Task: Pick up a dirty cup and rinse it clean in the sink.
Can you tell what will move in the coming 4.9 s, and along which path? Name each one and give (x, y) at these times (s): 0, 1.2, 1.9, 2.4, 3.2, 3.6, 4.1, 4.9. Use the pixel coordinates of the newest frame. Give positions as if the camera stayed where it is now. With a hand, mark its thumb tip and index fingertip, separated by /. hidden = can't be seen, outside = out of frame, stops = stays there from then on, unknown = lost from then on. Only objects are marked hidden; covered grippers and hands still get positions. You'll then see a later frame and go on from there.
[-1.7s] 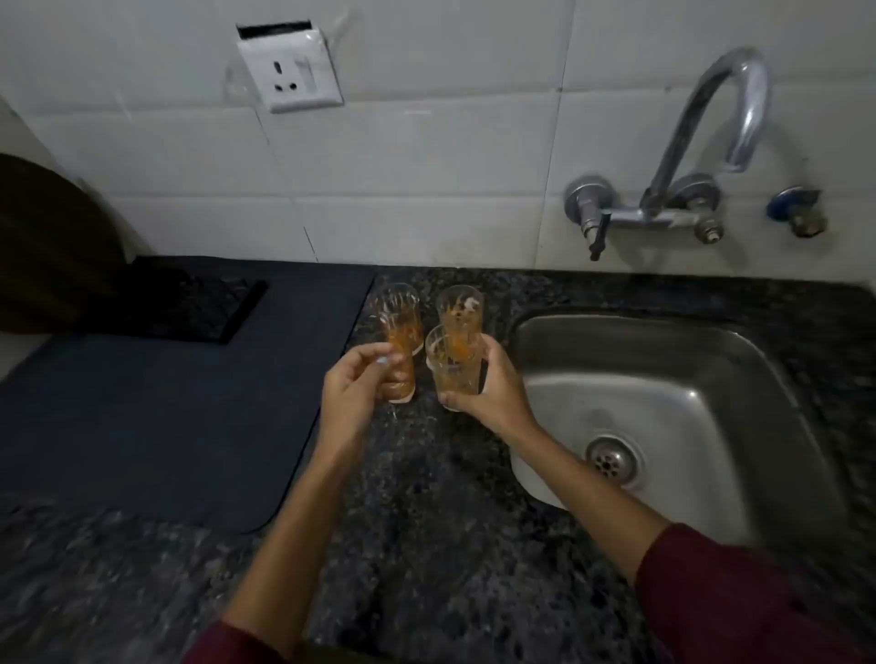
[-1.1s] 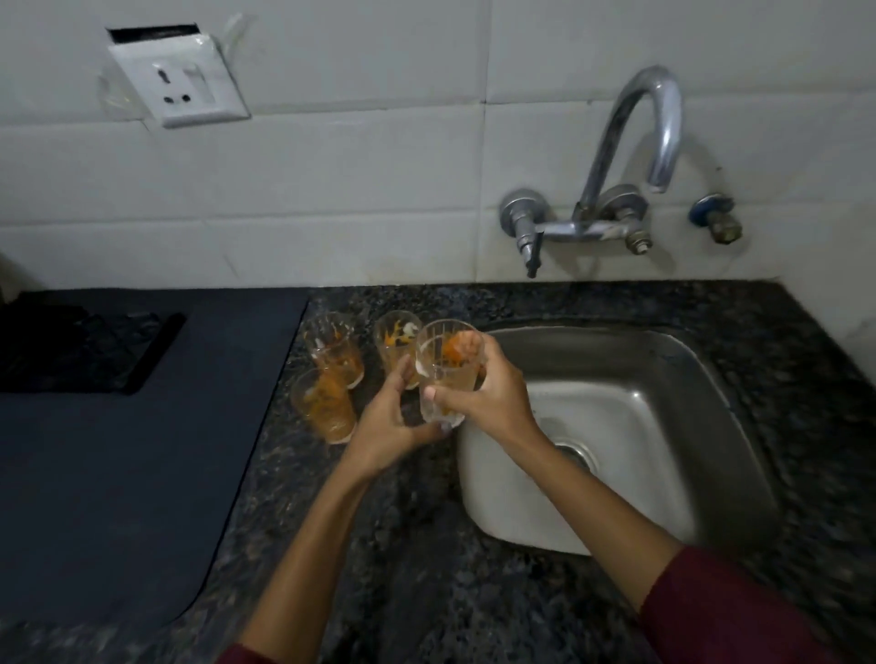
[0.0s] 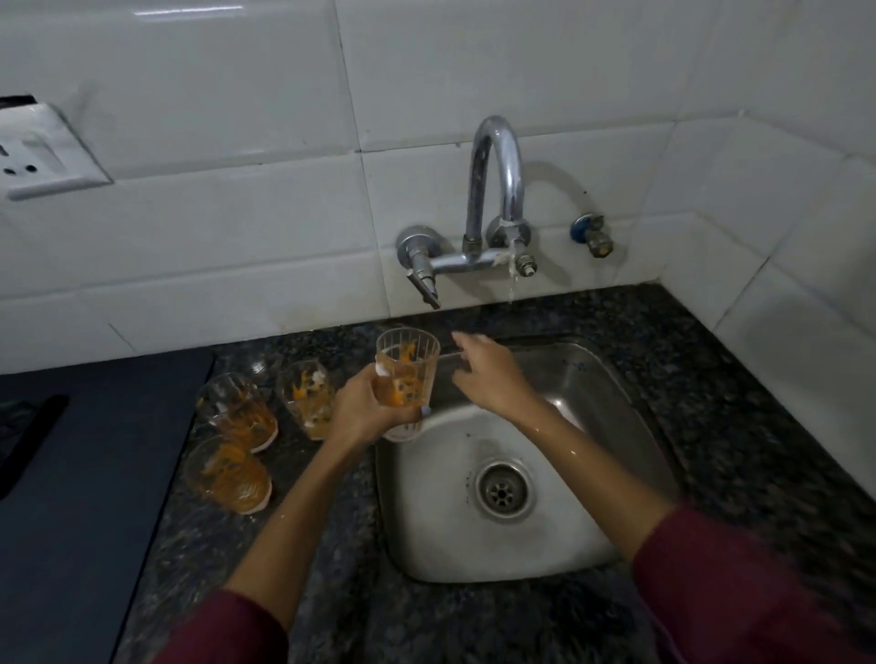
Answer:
clear ribbed glass cup: (405, 381) (470, 353) (465, 360) (480, 372) (483, 383) (482, 389) (480, 414) (480, 441)
left hand: (429, 410)/(406, 373) (444, 333)/(457, 339) (447, 326)/(451, 333) (468, 332)/(470, 340) (480, 344)/(478, 353) (480, 353)/(477, 363) (472, 385)/(484, 401) (471, 401)/(514, 427)
right hand: (454, 371)/(453, 329) (478, 350)/(473, 354) (478, 395)/(451, 379) (506, 416)/(495, 409) (477, 435)/(459, 395) (485, 430)/(450, 392) (486, 395)/(481, 394) (498, 395)/(485, 400)

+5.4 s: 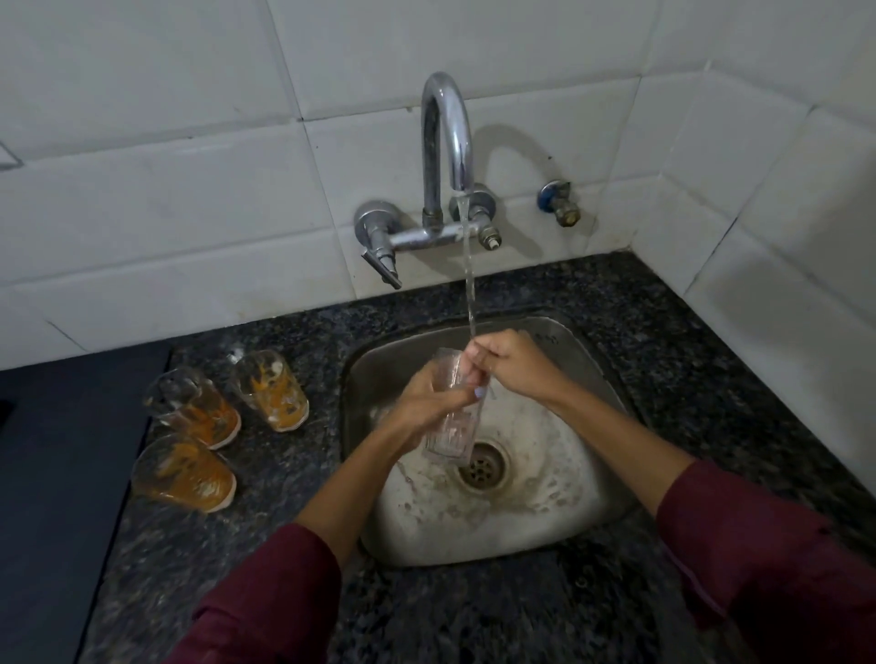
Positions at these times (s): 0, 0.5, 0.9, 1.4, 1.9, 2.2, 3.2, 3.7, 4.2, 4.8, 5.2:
clear ribbed glass cup: (456, 408) (456, 387) (468, 353) (465, 354) (454, 373) (461, 367) (464, 436) (466, 385) (459, 372) (485, 358) (485, 403)
left hand: (488, 390)/(474, 371) (486, 382)/(484, 357) (496, 372)/(461, 327) (488, 380)/(455, 339) (484, 386)/(463, 341) (496, 383)/(461, 334) (446, 386)/(483, 421) (451, 311)/(458, 350) (451, 303)/(451, 340) (496, 317)/(504, 342) (504, 407)/(494, 361)
right hand: (468, 349)/(462, 371) (476, 328)/(468, 350) (471, 329)/(466, 342) (465, 332)/(459, 341) (468, 330)/(463, 344) (469, 333)/(456, 338) (487, 398)/(478, 394) (448, 437)/(460, 337) (440, 423)/(464, 315) (463, 405)/(488, 322) (489, 437)/(486, 365)

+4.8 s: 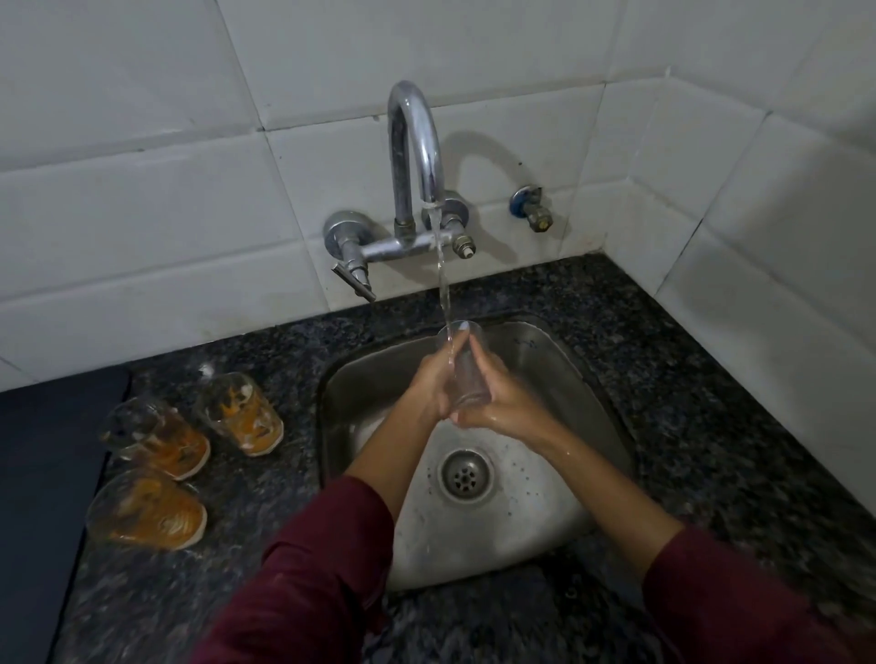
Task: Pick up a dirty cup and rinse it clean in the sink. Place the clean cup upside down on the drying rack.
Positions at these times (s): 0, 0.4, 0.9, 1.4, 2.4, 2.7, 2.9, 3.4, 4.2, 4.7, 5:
clear ribbed glass cup: (464, 370) (466, 415) (434, 412) (464, 431) (390, 432) (334, 395) (345, 398) (355, 378) outside outside outside
left hand: (474, 327)/(483, 351) (486, 420)/(473, 372) (453, 432)/(436, 369) (458, 420)/(458, 387) (425, 465)/(391, 426) (369, 428)/(326, 392) (382, 432)/(340, 392) (380, 428)/(344, 376) outside outside outside
right hand: (444, 420)/(466, 332) (472, 450)/(465, 377) (421, 455)/(432, 392) (440, 450)/(450, 390) (360, 339)/(368, 321) (340, 261)/(358, 278) (337, 268)/(349, 309) (327, 405)/(347, 350) outside outside outside

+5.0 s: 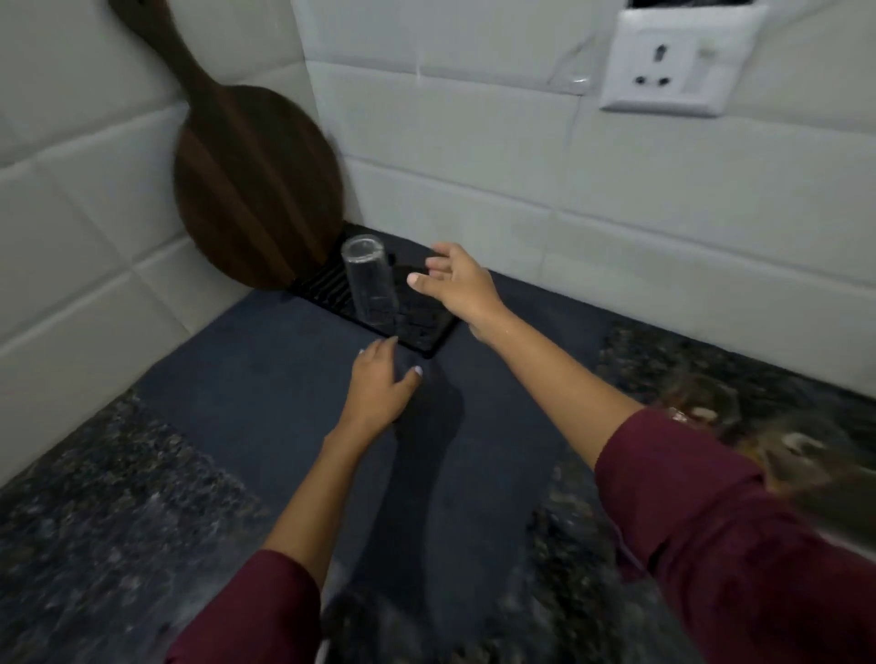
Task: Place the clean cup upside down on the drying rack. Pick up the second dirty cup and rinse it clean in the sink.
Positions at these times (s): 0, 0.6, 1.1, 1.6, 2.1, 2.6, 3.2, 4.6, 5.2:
clear ribbed glass cup: (803, 469) (803, 469) (803, 458) (863, 483) outside outside outside outside outside
left hand: (417, 365)/(392, 335) outside (864, 490)/(761, 419) outside/(857, 440) outside outside outside outside outside
right hand: (408, 279)/(432, 251) outside outside outside outside outside outside outside outside

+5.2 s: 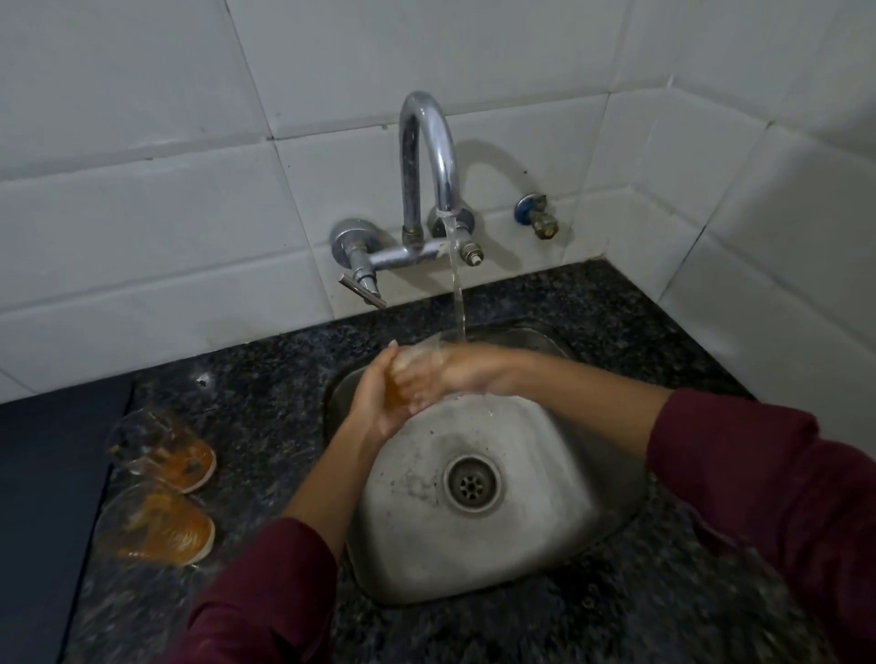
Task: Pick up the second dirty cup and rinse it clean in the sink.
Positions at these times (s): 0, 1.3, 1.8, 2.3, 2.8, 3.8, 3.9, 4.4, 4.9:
clear ribbed glass cup: (422, 370) (449, 448) (454, 434) (463, 393) (460, 398) (444, 391) (437, 394) (446, 404) (450, 445)
left hand: (402, 343)/(427, 354) (442, 419)/(470, 448) (475, 447)/(474, 419) (485, 411)/(454, 365) (484, 412)/(457, 372) (478, 395)/(453, 357) (464, 398)/(464, 368) (476, 410)/(443, 367) (461, 404)/(470, 428)
right hand: (416, 396)/(391, 387) (462, 412)/(453, 424) (456, 382)/(449, 402) (457, 362)/(451, 375) (470, 355)/(464, 376) (453, 351)/(444, 365) (455, 346)/(444, 367) (446, 382)/(444, 375) (464, 409)/(454, 409)

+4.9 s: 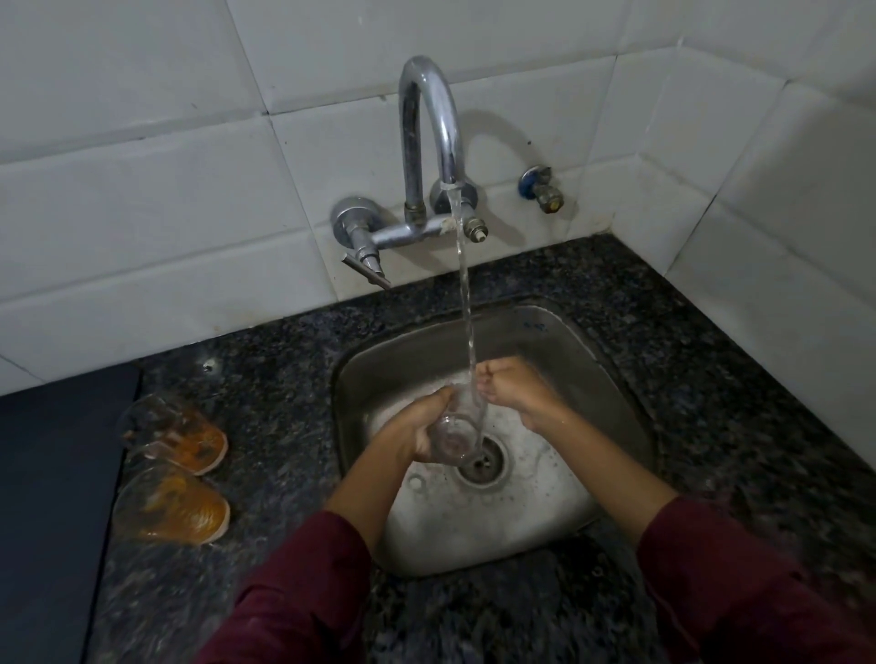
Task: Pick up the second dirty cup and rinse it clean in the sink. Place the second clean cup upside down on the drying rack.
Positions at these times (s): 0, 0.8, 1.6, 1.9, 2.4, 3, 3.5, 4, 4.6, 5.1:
clear ribbed glass cup: (458, 423) (453, 374) (464, 367) (459, 361) (478, 365) (465, 378) (487, 359) (524, 379) (479, 408) outside
left hand: (468, 382)/(478, 407) (419, 304)/(431, 343) (424, 299)/(427, 330) (435, 300)/(442, 332) (478, 328)/(492, 347) (485, 410)/(469, 348) (468, 376)/(451, 324) (382, 272)/(364, 275) (359, 317)/(340, 287) outside
right hand: (472, 387)/(462, 388) (436, 421)/(457, 314) (455, 393)/(441, 334) (446, 408)/(445, 314) (490, 349)/(479, 324) (444, 425)/(461, 366) (486, 399)/(492, 340) (544, 403)/(528, 348) (474, 430)/(471, 355) outside

